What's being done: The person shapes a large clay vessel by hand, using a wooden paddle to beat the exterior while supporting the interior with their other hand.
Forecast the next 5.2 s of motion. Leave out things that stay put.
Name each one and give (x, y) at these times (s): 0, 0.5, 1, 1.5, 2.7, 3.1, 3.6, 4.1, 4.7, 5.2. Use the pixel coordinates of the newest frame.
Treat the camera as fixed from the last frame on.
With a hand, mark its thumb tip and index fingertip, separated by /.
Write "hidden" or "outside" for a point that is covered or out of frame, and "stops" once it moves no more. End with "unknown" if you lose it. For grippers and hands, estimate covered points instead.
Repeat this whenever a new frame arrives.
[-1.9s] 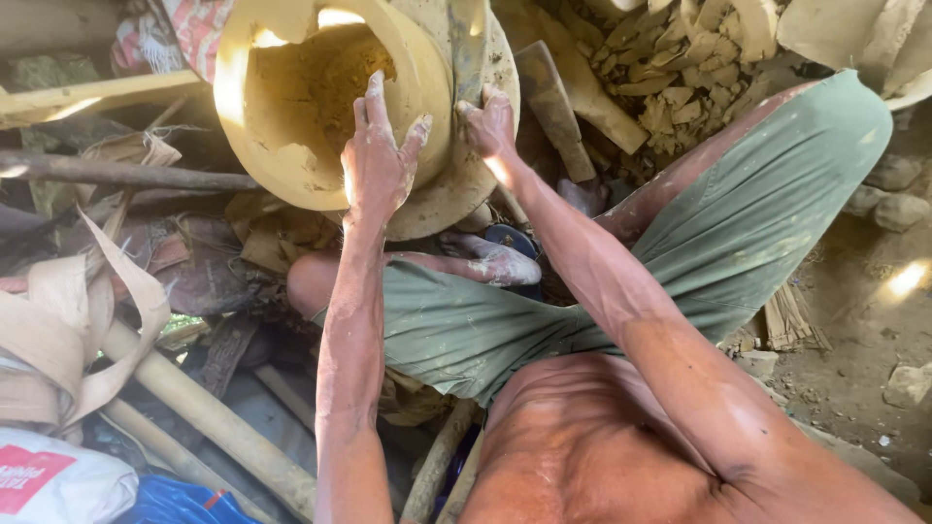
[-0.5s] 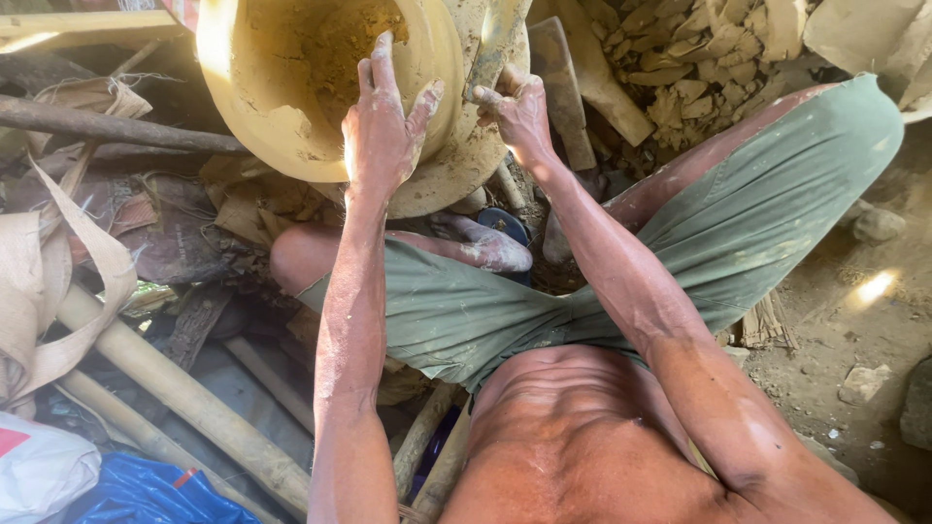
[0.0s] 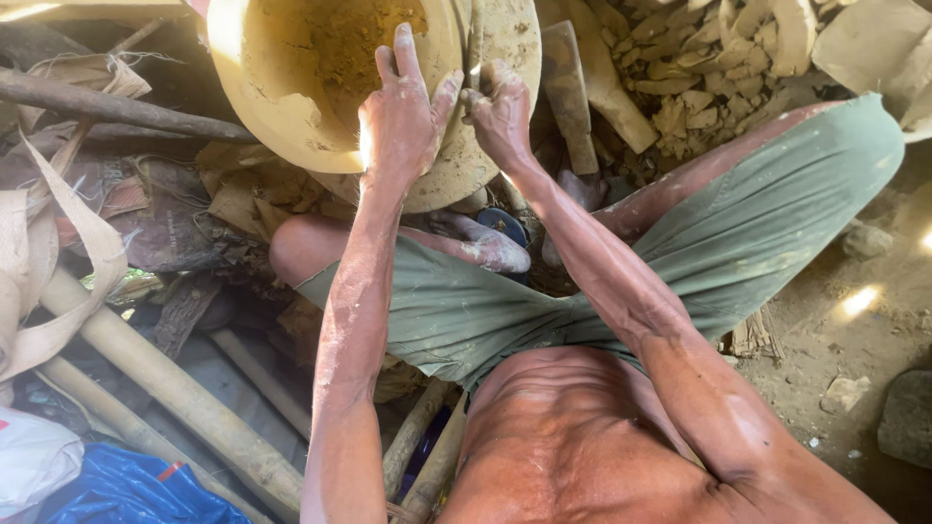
large clay vessel: (335, 61) (348, 43) (339, 38) (351, 49) (339, 46) (342, 47) (352, 53) (342, 44) (344, 40) (350, 51)
blue clay-smeared wooden paddle: (475, 41) (515, 31) (461, 55) (536, 46) (488, 39) (492, 35) (494, 34) (481, 44) (488, 37) (512, 28)
left hand: (454, 78)/(396, 29) (447, 76)/(401, 18) (433, 63)/(383, 15) (419, 98)/(373, 37) (437, 111)/(414, 107) (428, 105)/(405, 97) (437, 108)/(410, 110) (445, 103)/(412, 89) (437, 100)/(410, 90) (442, 110)/(414, 95)
right hand: (469, 91)/(471, 95) (502, 81)/(504, 69) (440, 131)/(446, 94) (494, 106)/(499, 79) (486, 111)/(479, 103) (476, 88)/(486, 88) (483, 87)/(498, 87) (460, 124)/(463, 103) (483, 103)/(488, 103) (486, 94)/(488, 61)

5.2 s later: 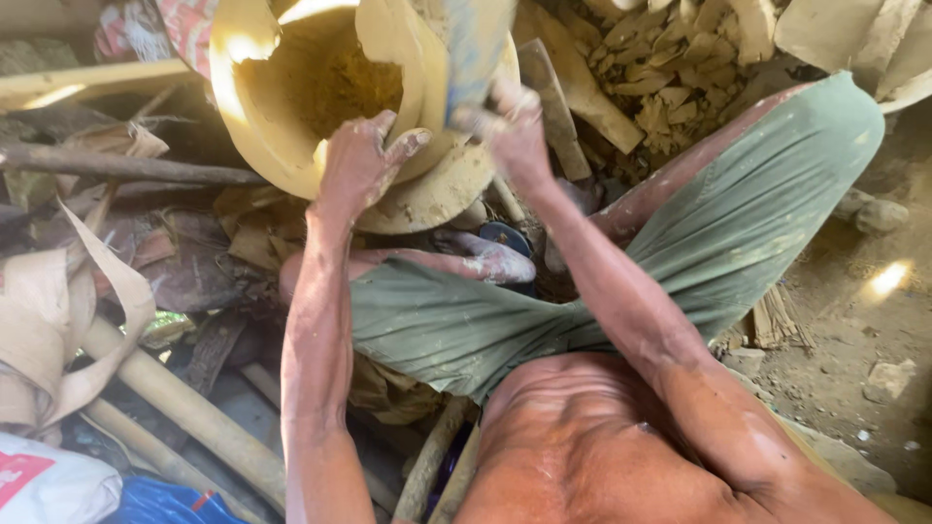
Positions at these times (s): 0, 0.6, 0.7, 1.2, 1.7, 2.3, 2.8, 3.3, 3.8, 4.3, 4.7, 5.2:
large clay vessel: (329, 87) (329, 99) (324, 98) (312, 104) (312, 114) (319, 114) (327, 106) (309, 104) (308, 77) (306, 88) stops
blue clay-smeared wooden paddle: (475, 51) (471, 74) (468, 71) (535, 43) (478, 53) (475, 58) (443, 52) (469, 57) (475, 39) (420, 65) (465, 60) (463, 50)
left hand: (419, 132)/(393, 121) (434, 122)/(400, 134) (433, 116)/(399, 134) (403, 122)/(378, 116) (409, 127)/(379, 130) (407, 112)/(384, 107) (407, 109)/(397, 110) (413, 107)/(390, 118) (397, 118)/(372, 103) (392, 107)/(376, 91) (406, 111)/(378, 101) (417, 113)/(390, 99)
right hand: (457, 113)/(457, 83) (458, 132)/(456, 136) (448, 132)/(447, 131) (486, 103)/(487, 91) (468, 104)/(467, 93) (475, 115)/(477, 108) (432, 126)/(432, 111) (456, 104)/(455, 111) (468, 108)/(468, 108) (410, 139)/(410, 117) (457, 122)/(461, 118) (441, 101)/(441, 103)

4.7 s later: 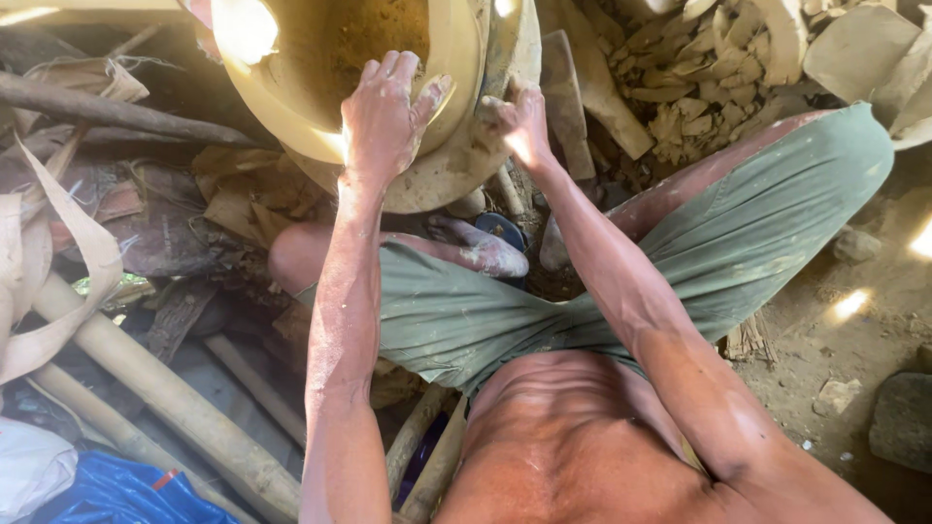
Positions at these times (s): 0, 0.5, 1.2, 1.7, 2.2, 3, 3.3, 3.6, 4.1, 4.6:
large clay vessel: (347, 61) (347, 58) (338, 64) (343, 69) (337, 62) (343, 55) (361, 48) (361, 49) (342, 54) (351, 64)
blue clay-smeared wooden paddle: (499, 47) (504, 35) (487, 44) (511, 49) (483, 54) (478, 53) (533, 33) (499, 51) (483, 41) (502, 53)
left hand: (443, 90)/(414, 78) (454, 94)/(427, 76) (444, 81)/(412, 73) (439, 100)/(396, 45) (440, 87)/(397, 49) (446, 88)/(394, 26) (407, 64)/(350, 2) (440, 83)/(401, 108) (400, 70)/(383, 106) (435, 72)/(414, 110)
right hand: (484, 109)/(488, 106) (476, 85)/(474, 87) (466, 116)/(464, 119) (490, 113)/(488, 101) (448, 124)/(449, 117) (448, 136)/(455, 134) (496, 84)/(496, 76) (475, 116)/(480, 123) (461, 103)/(467, 88) (474, 122)/(467, 123)

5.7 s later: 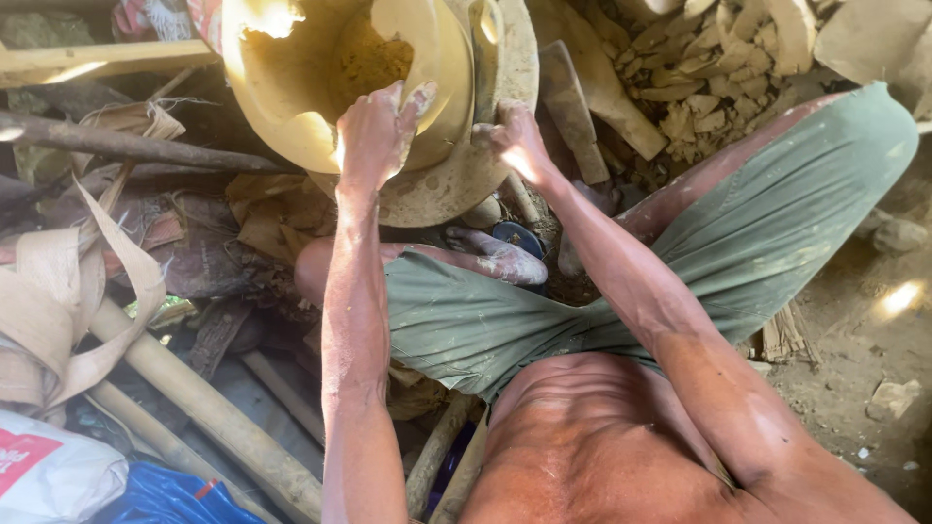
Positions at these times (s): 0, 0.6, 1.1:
large clay vessel: (347, 70) (341, 97) (348, 94)
blue clay-smeared wooden paddle: (485, 61) (509, 15) (445, 30)
left hand: (426, 88)/(399, 83) (407, 91)/(393, 87) (430, 75)/(408, 90)
right hand: (478, 127)/(484, 120) (468, 92)/(469, 83) (435, 110)/(439, 105)

